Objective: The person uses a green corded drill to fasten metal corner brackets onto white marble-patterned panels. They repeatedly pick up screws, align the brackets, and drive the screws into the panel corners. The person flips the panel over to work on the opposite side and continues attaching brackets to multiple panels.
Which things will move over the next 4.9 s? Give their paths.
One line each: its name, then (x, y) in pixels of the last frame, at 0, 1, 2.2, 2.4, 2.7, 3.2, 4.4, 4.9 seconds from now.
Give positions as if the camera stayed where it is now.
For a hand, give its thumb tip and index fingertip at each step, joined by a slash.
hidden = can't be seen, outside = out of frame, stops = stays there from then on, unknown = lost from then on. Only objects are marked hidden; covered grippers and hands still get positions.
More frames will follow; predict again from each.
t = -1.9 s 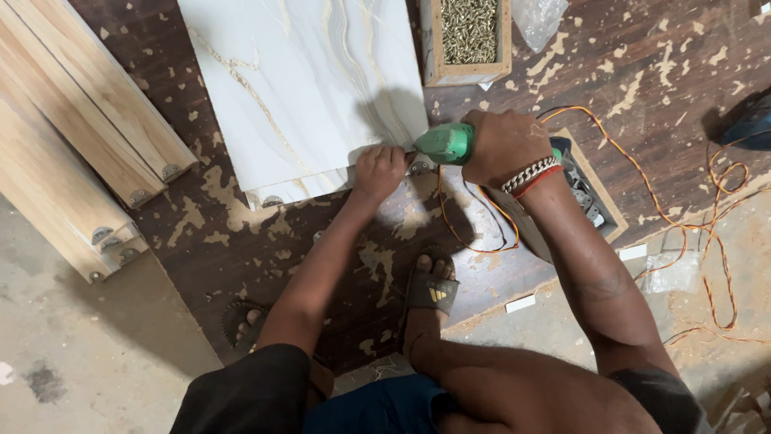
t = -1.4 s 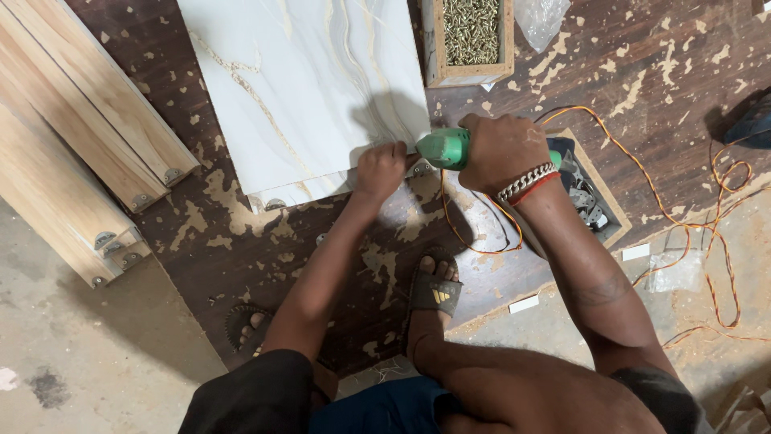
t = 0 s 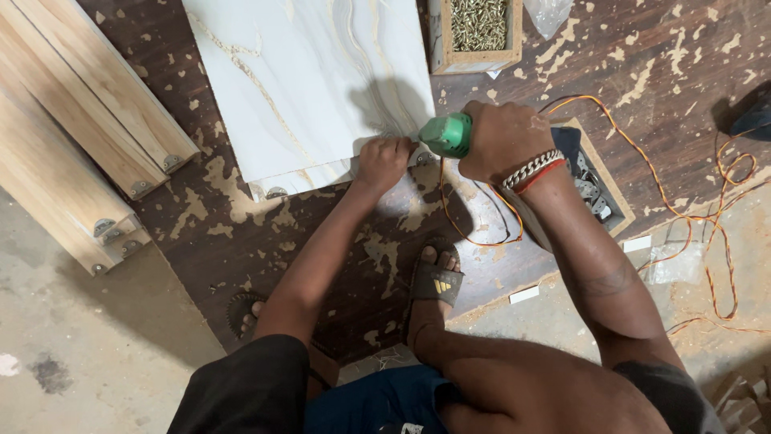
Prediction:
green corded drill: (448, 135) (455, 137) (484, 149) (484, 151) (482, 153) (478, 153) (461, 156) (467, 141)
right hand: (474, 154)/(473, 125) (479, 160)/(483, 130) (494, 182)/(504, 130) (494, 184)/(505, 133) (493, 186)/(504, 136) (490, 184)/(497, 136) (476, 194)/(476, 130) (491, 167)/(486, 130)

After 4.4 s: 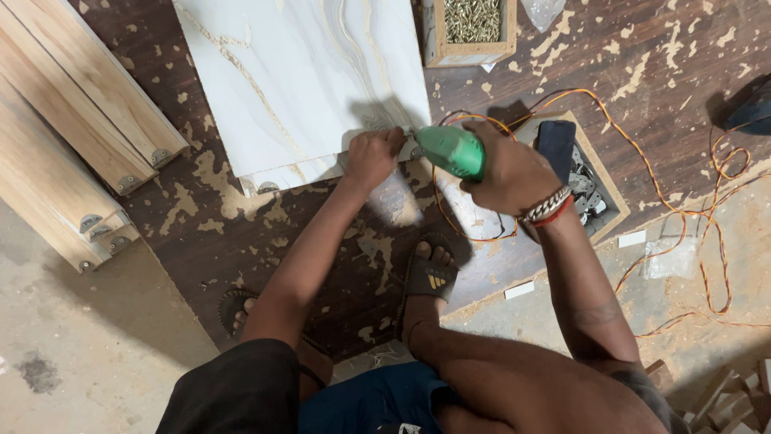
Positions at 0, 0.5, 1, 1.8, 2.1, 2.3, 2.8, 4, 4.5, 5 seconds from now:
green corded drill: (451, 151) (456, 136) (453, 136) (444, 134) (450, 129) (451, 132) (442, 132) (480, 150) (463, 160) (445, 168)
left hand: (399, 135)/(397, 140) (397, 137)/(400, 136) (399, 141)/(401, 139) (407, 144)/(404, 144) (393, 143)/(399, 138) (391, 148)/(397, 140) (396, 142)/(399, 140) (379, 113)/(386, 102) (367, 98)/(374, 112) (369, 97)/(371, 110)
right hand: (465, 190)/(466, 124) (481, 162)/(475, 124) (481, 162)/(474, 123) (466, 147)/(464, 116) (473, 143)/(469, 116) (474, 150)/(470, 122) (468, 152)/(467, 124) (476, 193)/(503, 134) (463, 202)/(484, 142) (477, 203)/(473, 145)

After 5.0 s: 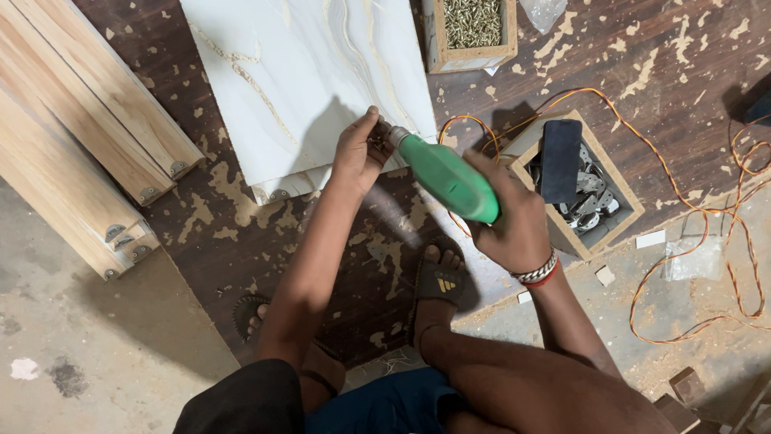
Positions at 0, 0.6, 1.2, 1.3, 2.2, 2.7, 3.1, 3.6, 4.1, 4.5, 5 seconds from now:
green corded drill: (446, 176) (481, 156) (468, 161) (467, 162) (466, 161) (466, 162) (456, 161) (441, 156) (445, 148) (444, 145) (464, 175)
white marble-patterned panel: (312, 82) (312, 82) (312, 82) (312, 82) (312, 82) (312, 82) (312, 82) (312, 82) (312, 82) (312, 82) (311, 62)
left hand: (373, 109)/(375, 122) (408, 143)/(398, 141) (408, 146)/(399, 138) (402, 150)/(398, 141) (397, 153)/(400, 147) (395, 151)/(400, 145) (401, 150)/(400, 145) (404, 157)/(406, 155) (410, 154)/(402, 159) (423, 150)/(406, 147) (412, 137)/(409, 146)
right hand: (478, 209)/(472, 153) (484, 194)/(501, 140) (484, 191)/(488, 139) (481, 192)/(482, 140) (482, 186)/(482, 139) (483, 185)/(483, 139) (482, 189)/(475, 145) (461, 191)/(460, 143) (472, 171)/(467, 124) (472, 167)/(460, 122) (469, 210)/(489, 153)

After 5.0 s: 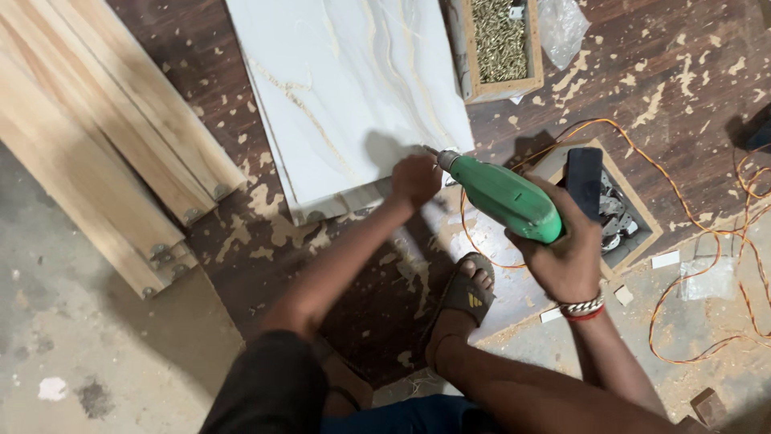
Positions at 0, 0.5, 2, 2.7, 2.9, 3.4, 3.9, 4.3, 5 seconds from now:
green corded drill: (504, 197) (432, 218) (394, 247) (400, 236) (402, 239) (404, 237) (398, 246) (426, 214) (418, 215)
white marble-patterned panel: (355, 92) (347, 126) stops
handful of screws: hidden hidden (314, 213) (316, 253) (329, 239) (316, 222) (328, 218) hidden hidden
left hand: (436, 160)/(433, 169) (336, 224)/(341, 221) (314, 193)/(310, 197) (303, 239)/(309, 237) (322, 230)/(330, 223) (304, 203)/(311, 203) (316, 194)/(324, 200) (366, 226)/(373, 216) (366, 229)/(369, 225)
right hand: (507, 230)/(529, 176) (442, 253)/(451, 197) (424, 274)/(407, 224) (422, 265)/(414, 215) (425, 265)/(418, 217) (423, 264)/(419, 216) (441, 268)/(415, 225) (439, 252)/(444, 201) (430, 250)/(437, 198)

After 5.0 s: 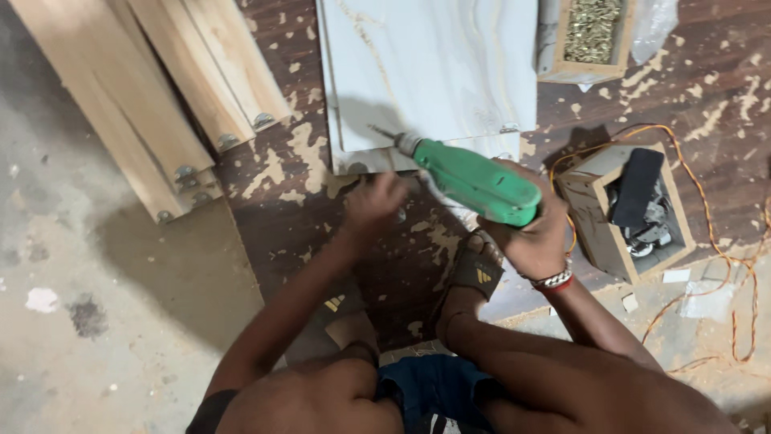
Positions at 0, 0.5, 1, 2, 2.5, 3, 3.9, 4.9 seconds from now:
green corded drill: (475, 181) (466, 173) (463, 173) (443, 176) (438, 174) (441, 171) (404, 153) (401, 148)
left hand: (394, 190)/(396, 186) (357, 158)/(355, 149) (367, 153)/(361, 146) (369, 155)/(358, 150) (375, 158)/(364, 153) (374, 156)/(363, 152) (376, 156)/(374, 151) (359, 145)/(363, 140)
right hand: (478, 220)/(500, 167) (474, 212)/(485, 161) (471, 212)/(484, 158) (464, 200)/(460, 154) (466, 201)/(458, 153) (463, 198)/(459, 151) (430, 178)/(422, 133) (433, 173)/(416, 119)

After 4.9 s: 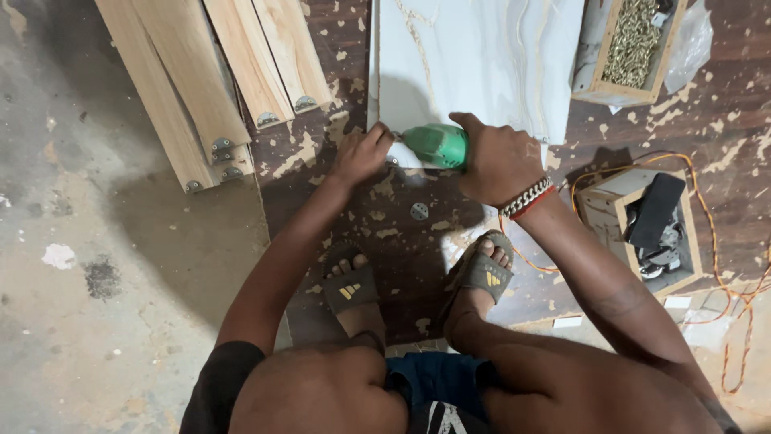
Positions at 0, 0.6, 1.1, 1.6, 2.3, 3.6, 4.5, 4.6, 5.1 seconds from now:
green corded drill: (436, 145) (433, 145) (453, 129) (457, 163) (464, 155) (443, 154) (414, 150) (417, 149) (488, 167)
left hand: (385, 139)/(389, 135) (387, 138)/(388, 133) (354, 128)/(361, 120) (360, 125)/(366, 120) (372, 129)/(370, 133) (388, 148)/(375, 150) (390, 149)/(382, 150) (393, 148)/(385, 147) (366, 135)/(376, 127)
right hand: (465, 172)/(454, 118) (460, 177)/(451, 122) (461, 168)/(473, 99) (467, 201)/(483, 138) (468, 193)/(486, 133) (466, 178)/(458, 130) (439, 191)/(438, 122) (433, 182)/(434, 113) (509, 208)/(517, 153)

